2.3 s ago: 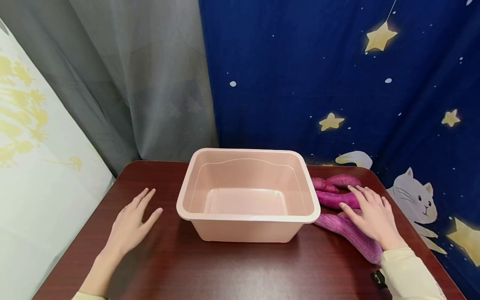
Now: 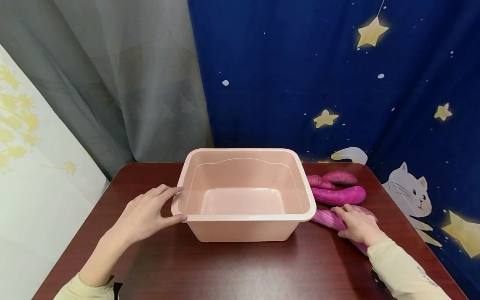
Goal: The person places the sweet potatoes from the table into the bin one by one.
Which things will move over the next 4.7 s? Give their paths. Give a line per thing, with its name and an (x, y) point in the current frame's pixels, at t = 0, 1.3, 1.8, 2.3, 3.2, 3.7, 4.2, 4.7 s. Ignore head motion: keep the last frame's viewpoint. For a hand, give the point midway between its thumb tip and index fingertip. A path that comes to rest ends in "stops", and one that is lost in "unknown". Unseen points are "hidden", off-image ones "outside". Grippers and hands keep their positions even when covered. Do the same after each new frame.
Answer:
long striped purple eggplant: (343, 227) (343, 227) (345, 227) (352, 225) (373, 219) (384, 213) (393, 205) (399, 196)
right hand: (331, 225) (329, 226) (333, 224) (341, 223) (367, 219) (379, 213) (391, 207) (401, 198)

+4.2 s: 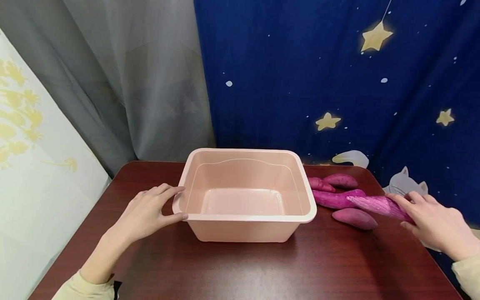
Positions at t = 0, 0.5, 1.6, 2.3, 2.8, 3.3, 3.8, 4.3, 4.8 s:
long striped purple eggplant: (394, 209) (400, 200) (380, 175) (358, 162) (341, 157) (322, 157) (298, 159) (277, 161) (259, 161)
right hand: (392, 211) (401, 202) (379, 175) (356, 162) (335, 157) (315, 156) (291, 158) (270, 158) (253, 157)

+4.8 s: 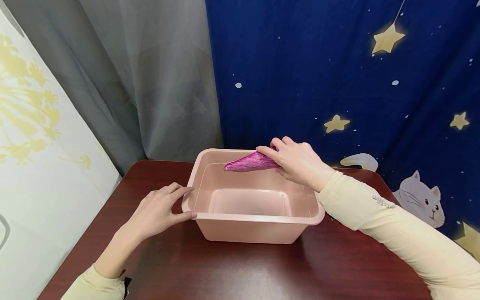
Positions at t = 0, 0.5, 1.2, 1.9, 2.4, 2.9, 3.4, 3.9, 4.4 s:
long striped purple eggplant: (268, 162) (256, 165) (248, 170) (244, 176) (246, 183) (248, 191) (242, 196) (245, 199) (247, 205)
right hand: (261, 157) (250, 163) (242, 168) (237, 177) (239, 186) (241, 194) (235, 199) (237, 202) (238, 207)

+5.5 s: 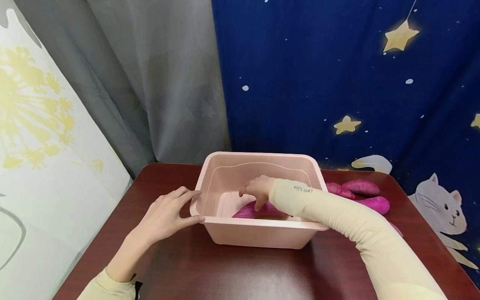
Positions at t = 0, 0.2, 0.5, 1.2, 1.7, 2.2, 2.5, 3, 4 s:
right hand: (243, 204) (241, 199) (242, 191) (259, 180) (281, 174) (307, 176) (317, 177) (332, 179) (350, 197)

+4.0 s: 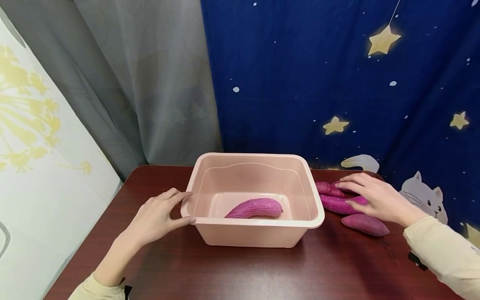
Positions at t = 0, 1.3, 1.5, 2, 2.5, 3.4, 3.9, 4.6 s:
right hand: (338, 195) (349, 225) (351, 227) (356, 228) (355, 229) (354, 229) (346, 227) (348, 221)

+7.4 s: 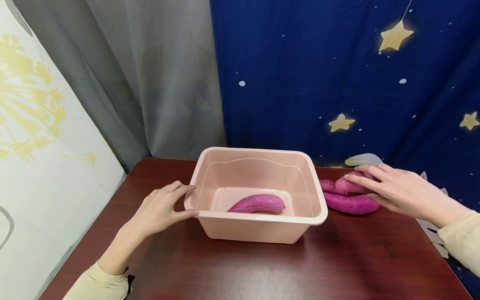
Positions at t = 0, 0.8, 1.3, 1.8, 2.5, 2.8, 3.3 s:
short purple sweet potato: (361, 184) (346, 173) (334, 167) (317, 162) (300, 161) (292, 160) (282, 159)
right hand: (353, 186) (337, 175) (325, 169) (310, 163) (293, 161) (286, 161) (274, 160)

